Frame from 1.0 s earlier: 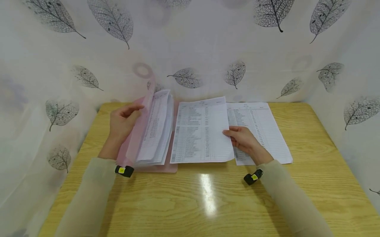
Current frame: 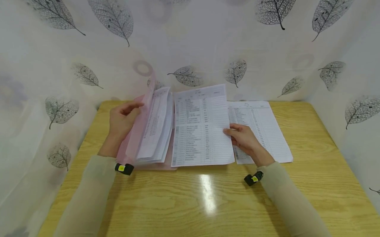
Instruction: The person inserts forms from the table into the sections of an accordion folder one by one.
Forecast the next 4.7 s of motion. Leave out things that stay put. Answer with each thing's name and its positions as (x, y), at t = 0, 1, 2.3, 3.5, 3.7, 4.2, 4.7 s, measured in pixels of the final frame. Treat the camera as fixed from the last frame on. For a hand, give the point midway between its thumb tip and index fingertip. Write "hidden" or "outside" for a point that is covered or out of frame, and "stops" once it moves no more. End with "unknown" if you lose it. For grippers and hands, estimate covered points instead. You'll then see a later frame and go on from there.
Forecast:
printed paper form: (202, 126) (199, 132) (194, 129) (182, 131) (181, 132) (180, 134) (177, 133)
right hand: (224, 128) (221, 131) (214, 128) (190, 131) (186, 132) (188, 129) (181, 131)

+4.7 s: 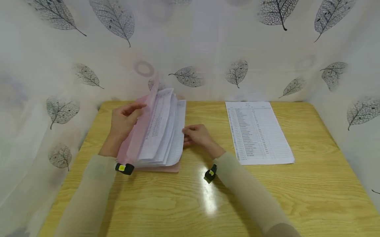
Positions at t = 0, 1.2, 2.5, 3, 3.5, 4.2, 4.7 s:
right hand: (182, 131) (174, 132) (206, 121) (226, 119) (245, 119) (267, 121) (280, 123)

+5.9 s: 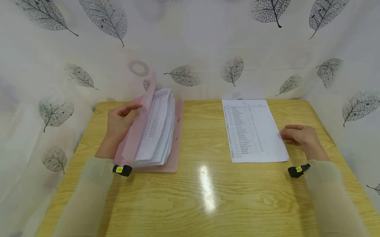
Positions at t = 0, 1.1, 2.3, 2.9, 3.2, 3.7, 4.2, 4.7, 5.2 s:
printed paper form: (254, 130) (246, 131) (224, 131) (215, 130) (211, 130) (207, 129) (204, 129) (202, 131) (201, 130)
right hand: (281, 129) (269, 129) (249, 132) (240, 133) (236, 132) (232, 131) (228, 128) (225, 126) (224, 122)

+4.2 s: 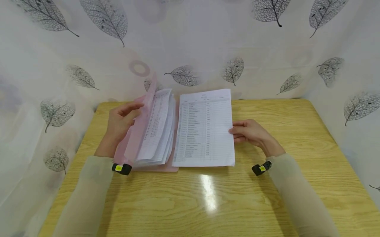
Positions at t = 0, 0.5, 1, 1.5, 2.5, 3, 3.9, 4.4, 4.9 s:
right hand: (229, 128) (226, 126) (225, 122) (225, 122) (227, 119) (225, 119) (230, 119) (229, 121) (225, 122)

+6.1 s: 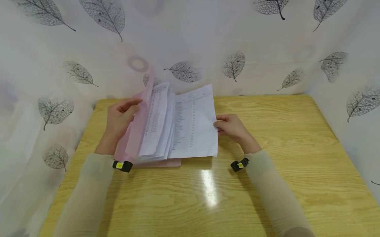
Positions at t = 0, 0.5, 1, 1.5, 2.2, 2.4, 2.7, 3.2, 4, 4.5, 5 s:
printed paper form: (191, 124) (192, 125) (193, 124) (189, 126) (184, 128) (182, 128) (179, 130) (177, 129) (174, 129) (173, 129) hidden
left hand: (139, 102) (139, 102) (139, 102) (139, 102) (140, 102) (140, 102) (140, 103) (140, 102) (139, 103) (140, 103) (153, 109)
right hand: (213, 121) (213, 122) (213, 119) (206, 123) (193, 126) (189, 127) (184, 127) (180, 126) (176, 127) (176, 126) (186, 122)

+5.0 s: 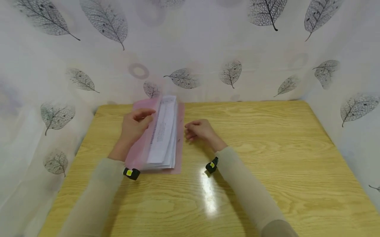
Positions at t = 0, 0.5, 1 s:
left hand: (152, 114) (170, 124) (180, 133)
right hand: (185, 127) (196, 122) (205, 119)

